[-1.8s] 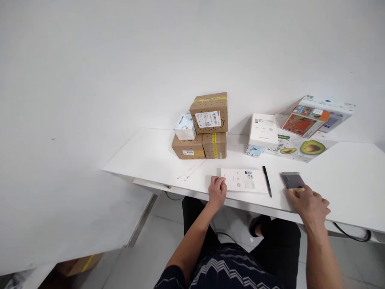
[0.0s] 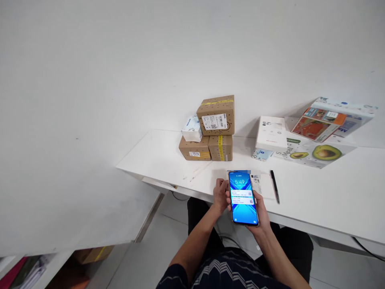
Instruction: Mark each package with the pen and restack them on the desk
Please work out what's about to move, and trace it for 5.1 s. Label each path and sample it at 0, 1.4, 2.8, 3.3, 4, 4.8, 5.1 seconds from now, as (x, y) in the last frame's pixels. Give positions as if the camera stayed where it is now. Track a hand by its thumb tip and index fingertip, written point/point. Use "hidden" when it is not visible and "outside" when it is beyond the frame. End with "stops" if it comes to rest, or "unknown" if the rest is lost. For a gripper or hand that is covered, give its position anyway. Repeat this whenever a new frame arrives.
smartphone in clear case: (243, 197) (309, 201) stops
flat white box: (256, 184) (246, 183) (249, 145) stops
white and blue floral box: (192, 129) (192, 129) (192, 129) (190, 130) (240, 189) (242, 184) (242, 183)
left hand: (227, 185)/(231, 188) (227, 184)/(231, 183) (242, 159)/(245, 152) (197, 132)/(185, 127) (232, 201)/(224, 179) (223, 185)/(223, 177) (225, 188)/(224, 179)
right hand: (249, 190)/(232, 185) (259, 196)/(252, 178) (256, 185)/(251, 188) (258, 187)/(253, 192) (275, 191)/(263, 188) (260, 195)/(263, 187) (260, 198)/(263, 186)

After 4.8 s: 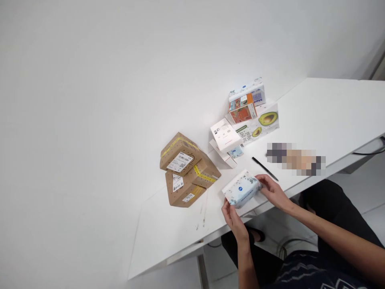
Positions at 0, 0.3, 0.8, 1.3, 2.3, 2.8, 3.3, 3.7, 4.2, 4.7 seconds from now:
black pen: (265, 169) (265, 169) (265, 169) (263, 166) (273, 159) (284, 157) (253, 166) (249, 171) (244, 176) (245, 175)
white and blue floral box: (242, 189) (242, 189) (236, 196) (240, 194) (232, 194) (234, 188) (246, 192) (247, 191) (249, 195) (245, 193)
left hand: (228, 206)/(224, 198) (232, 207)/(227, 198) (237, 201)/(221, 191) (250, 205)/(224, 190) (234, 207)/(211, 195) (237, 192)/(227, 183) (243, 203)/(244, 197) (244, 196)/(245, 189) stops
right hand: (259, 189)/(255, 180) (261, 192)/(255, 180) (257, 194)/(255, 193) (265, 169)/(268, 170) (272, 164)/(275, 165) (275, 160)/(286, 166) (235, 169)/(233, 171) (230, 170)/(230, 175) (225, 173)/(229, 180) (226, 174)/(236, 182)

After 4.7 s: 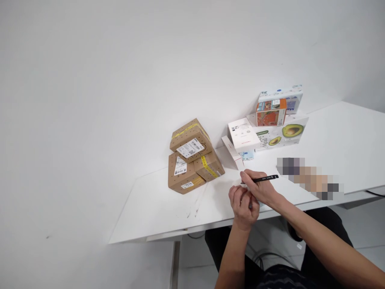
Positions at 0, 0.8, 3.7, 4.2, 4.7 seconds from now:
black pen: (260, 179) (256, 179) (269, 183) stops
smartphone in clear case: (309, 178) (309, 178) (262, 219) (262, 215) (317, 173)
right hand: (240, 172)/(248, 183) (239, 173)/(248, 184) (265, 201)/(240, 203) (264, 199)/(244, 204) (309, 171)/(311, 161)

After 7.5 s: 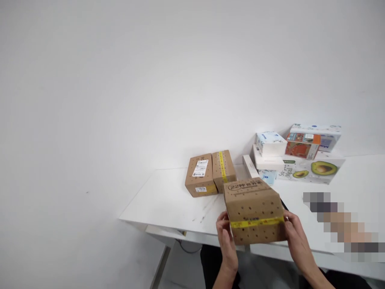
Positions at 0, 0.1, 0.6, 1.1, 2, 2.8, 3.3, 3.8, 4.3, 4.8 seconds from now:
black pen: (285, 206) (285, 206) (285, 206) (285, 206) (296, 203) (286, 200) (280, 204) (300, 215) (295, 214) (291, 214)
brown cardboard box with yellow tape and handwriting: (254, 211) (260, 217) (263, 221) (260, 212) (261, 210) (266, 214) stops
left hand: (221, 228)/(228, 223) (229, 232)/(235, 229) (229, 222)/(233, 215) (244, 233)/(237, 217) (238, 220)/(243, 214) (268, 228)/(258, 209) (272, 228)/(260, 207) (271, 232)/(259, 206) (267, 232)/(257, 208) (266, 233)/(258, 215)

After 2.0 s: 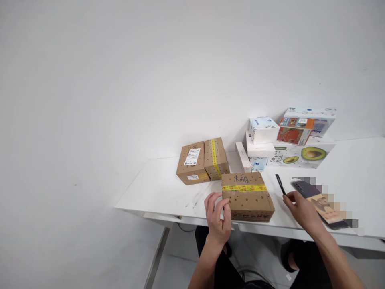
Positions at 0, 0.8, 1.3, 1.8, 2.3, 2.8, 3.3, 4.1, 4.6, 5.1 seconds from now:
black pen: (282, 188) (271, 187) (266, 191) (285, 198) (281, 198) (276, 198) (272, 198) (272, 198) hidden hidden
left hand: (225, 206)/(229, 201) (253, 212)/(245, 195) (257, 212)/(246, 193) (256, 215)/(245, 193) (252, 216)/(244, 195) (251, 217)/(244, 201) (229, 216)/(221, 197) (242, 219)/(239, 204) (232, 216)/(224, 199) (232, 223)/(227, 209)
right hand: (283, 196)/(286, 200) (256, 184)/(257, 185) (257, 186)/(251, 183) (288, 203)/(276, 192) (288, 204)/(276, 192) (311, 209)/(310, 203) (270, 213)/(260, 204) (275, 219)/(270, 217) (271, 210)/(264, 204) (276, 199)/(278, 195)

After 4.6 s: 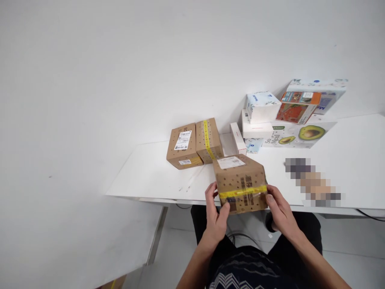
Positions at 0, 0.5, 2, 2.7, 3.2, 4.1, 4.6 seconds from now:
black pen: hidden hidden (268, 149) (264, 149) (305, 150) hidden hidden
smartphone in clear case: (312, 181) (312, 181) (312, 181) (312, 181) (312, 181) (303, 176) (329, 202)
brown cardboard box with yellow tape and handwriting: (241, 184) (246, 181) (253, 179) stops
left hand: (225, 202)/(216, 185) (224, 207)/(220, 194) (262, 187)/(257, 177) (261, 186)/(256, 176) (261, 186)/(257, 176) (260, 187)/(257, 186) (258, 192)/(258, 192)
right hand: (265, 193)/(258, 187) (269, 181)/(271, 176) (249, 150)/(251, 155) (250, 151)/(251, 157) (283, 154)/(279, 160) (295, 175)/(306, 169) (348, 188)/(306, 177)

